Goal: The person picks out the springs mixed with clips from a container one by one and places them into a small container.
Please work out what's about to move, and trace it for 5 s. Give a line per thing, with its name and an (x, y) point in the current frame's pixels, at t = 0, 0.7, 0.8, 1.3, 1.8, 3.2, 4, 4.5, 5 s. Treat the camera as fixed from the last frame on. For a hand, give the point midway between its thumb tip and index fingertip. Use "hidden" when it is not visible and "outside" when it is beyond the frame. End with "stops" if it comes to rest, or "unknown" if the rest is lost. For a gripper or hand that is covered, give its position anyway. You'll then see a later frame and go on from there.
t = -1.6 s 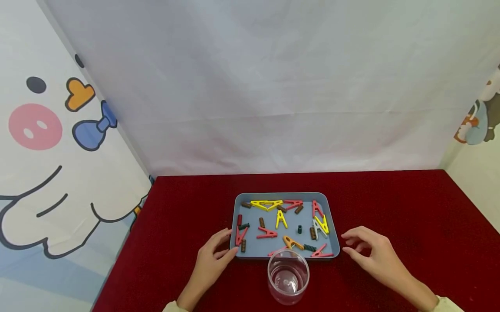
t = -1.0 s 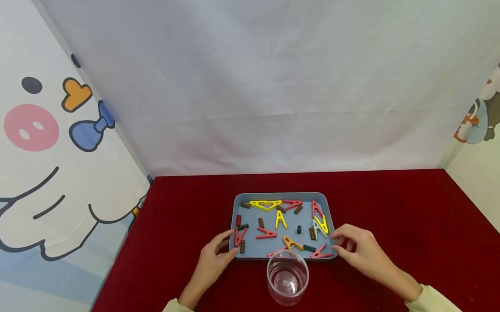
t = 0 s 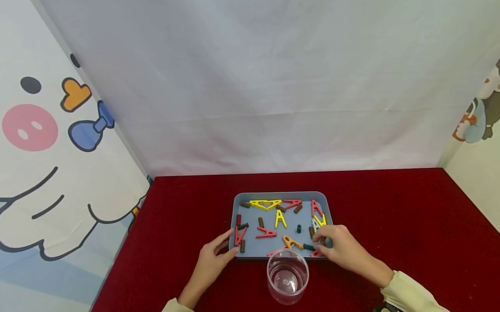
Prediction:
right hand: (307, 240) (302, 242) (302, 242) (300, 238) (302, 237) (304, 239) (303, 241) (302, 245) (300, 251)

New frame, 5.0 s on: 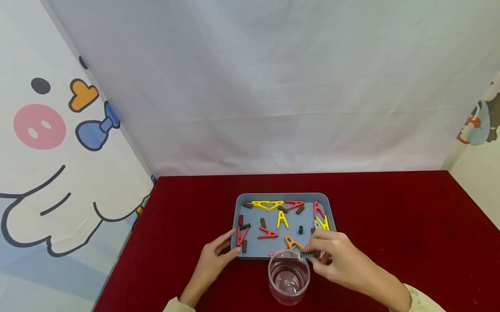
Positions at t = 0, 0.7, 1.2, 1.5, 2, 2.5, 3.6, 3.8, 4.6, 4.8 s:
dark green spring: (308, 255) (303, 261) (301, 263) (301, 265) (296, 268) (293, 271) (280, 281) stops
right hand: (302, 251) (297, 258) (297, 260) (296, 260) (292, 262) (288, 264) (289, 250) (290, 245) (296, 235) (296, 234)

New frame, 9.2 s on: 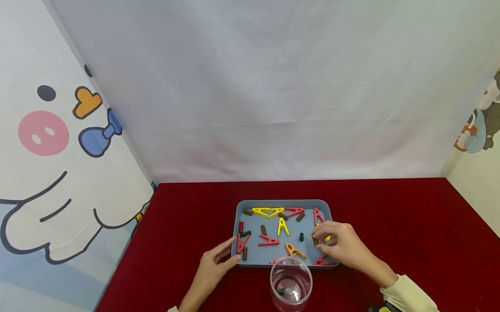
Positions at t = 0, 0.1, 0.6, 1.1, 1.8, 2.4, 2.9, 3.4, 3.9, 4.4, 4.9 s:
brown spring: (316, 240) (315, 240) (315, 240) (315, 241) (312, 246) (309, 251) (306, 258) (304, 263) (301, 267) (301, 273) hidden
right hand: (307, 238) (307, 238) (307, 238) (307, 239) (306, 243) (304, 249) (302, 254) (300, 260) (297, 263) (294, 267) (294, 267)

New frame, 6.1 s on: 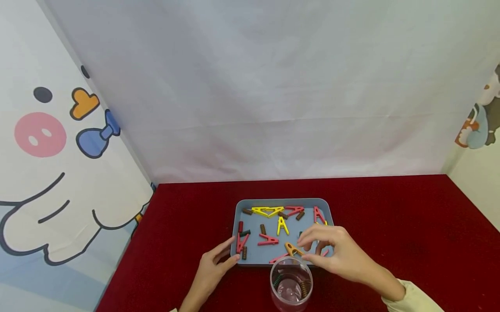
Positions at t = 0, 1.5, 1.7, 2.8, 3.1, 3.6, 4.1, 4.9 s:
right hand: (294, 248) (293, 234) (294, 234) (293, 232) (293, 231) (297, 232) (297, 233) (301, 236)

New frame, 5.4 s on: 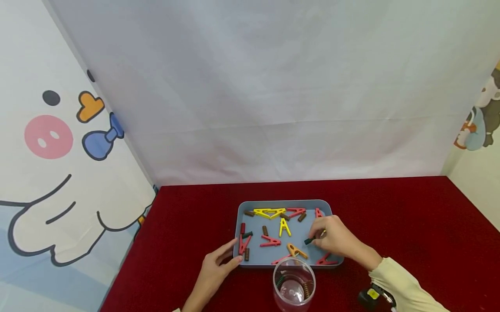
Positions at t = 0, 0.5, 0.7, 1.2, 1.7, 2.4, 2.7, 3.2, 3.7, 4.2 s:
dark green spring: (309, 240) (310, 240) (311, 240) (314, 242) (313, 244) (312, 249) (311, 252) (309, 256) (308, 261) (303, 267)
right hand: (305, 235) (306, 235) (307, 236) (308, 237) (309, 239) (308, 243) (307, 245) (305, 250) (304, 255) (299, 261)

